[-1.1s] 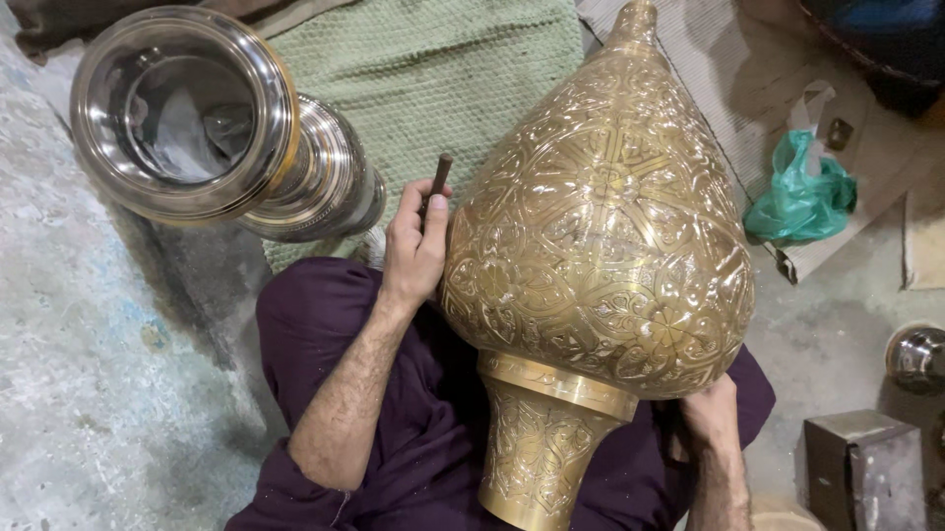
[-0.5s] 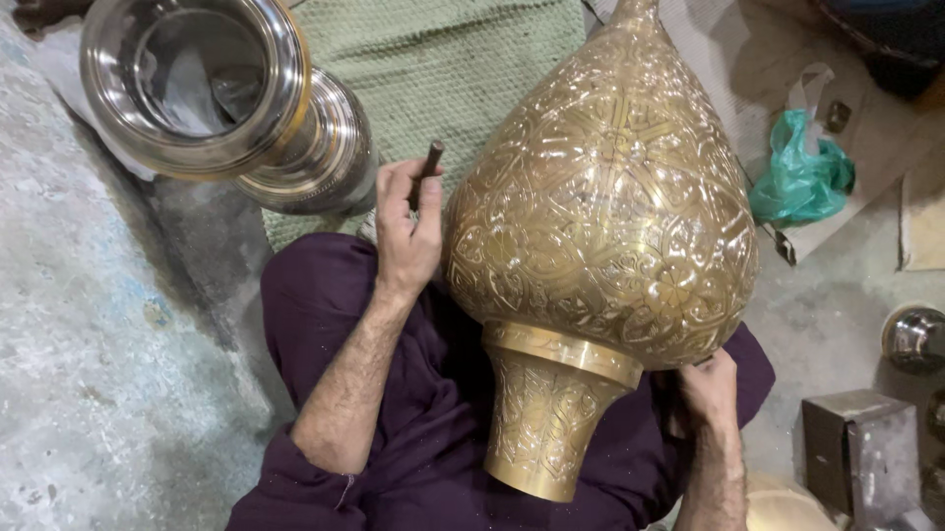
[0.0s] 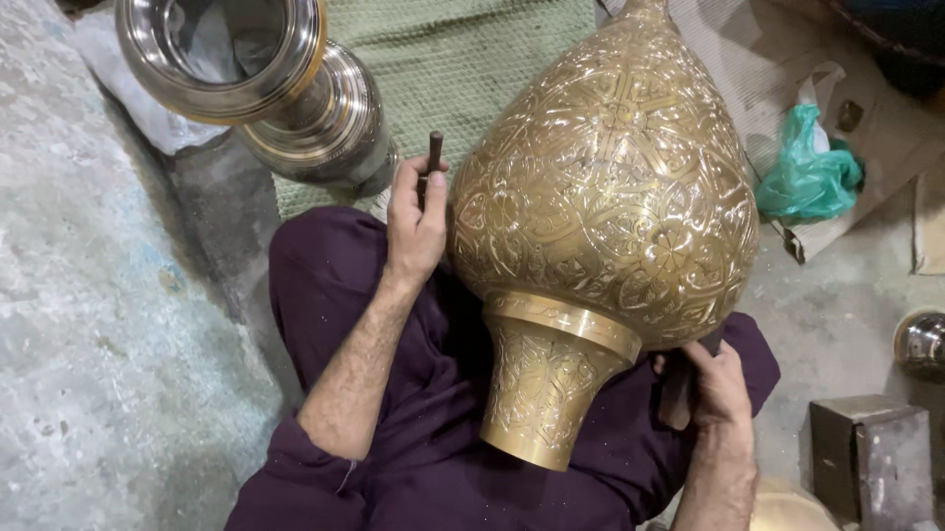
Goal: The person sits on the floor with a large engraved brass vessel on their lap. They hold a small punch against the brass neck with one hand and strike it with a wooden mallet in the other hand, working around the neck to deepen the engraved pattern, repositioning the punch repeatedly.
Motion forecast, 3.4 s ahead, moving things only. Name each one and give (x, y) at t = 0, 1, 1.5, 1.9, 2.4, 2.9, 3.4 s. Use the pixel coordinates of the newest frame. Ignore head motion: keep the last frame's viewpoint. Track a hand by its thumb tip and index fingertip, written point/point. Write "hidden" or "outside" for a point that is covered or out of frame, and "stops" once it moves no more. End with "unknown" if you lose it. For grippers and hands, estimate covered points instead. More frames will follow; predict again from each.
large engraved brass vessel: (602, 209) (604, 218) (605, 200) (618, 218) (632, 223) stops
small dark metal punch: (433, 156) (445, 115) (480, 92) (458, 129) (428, 180) (596, 335) (612, 345)
flat wooden mallet: (684, 381) (689, 350) (687, 351) (826, 270) (784, 373) (826, 345) (737, 317)
left hand: (442, 165)/(447, 157) (460, 108)/(472, 114) (498, 75)/(514, 88) (509, 125)/(534, 125) (451, 169)/(451, 152) (583, 367)/(594, 326) (599, 380)/(617, 326)
right hand: (681, 328)/(671, 323) (732, 280)/(702, 250) (744, 264)/(708, 249) (777, 323)/(770, 296) (751, 366)/(750, 351) (750, 395)/(781, 366) (733, 383)/(758, 332)

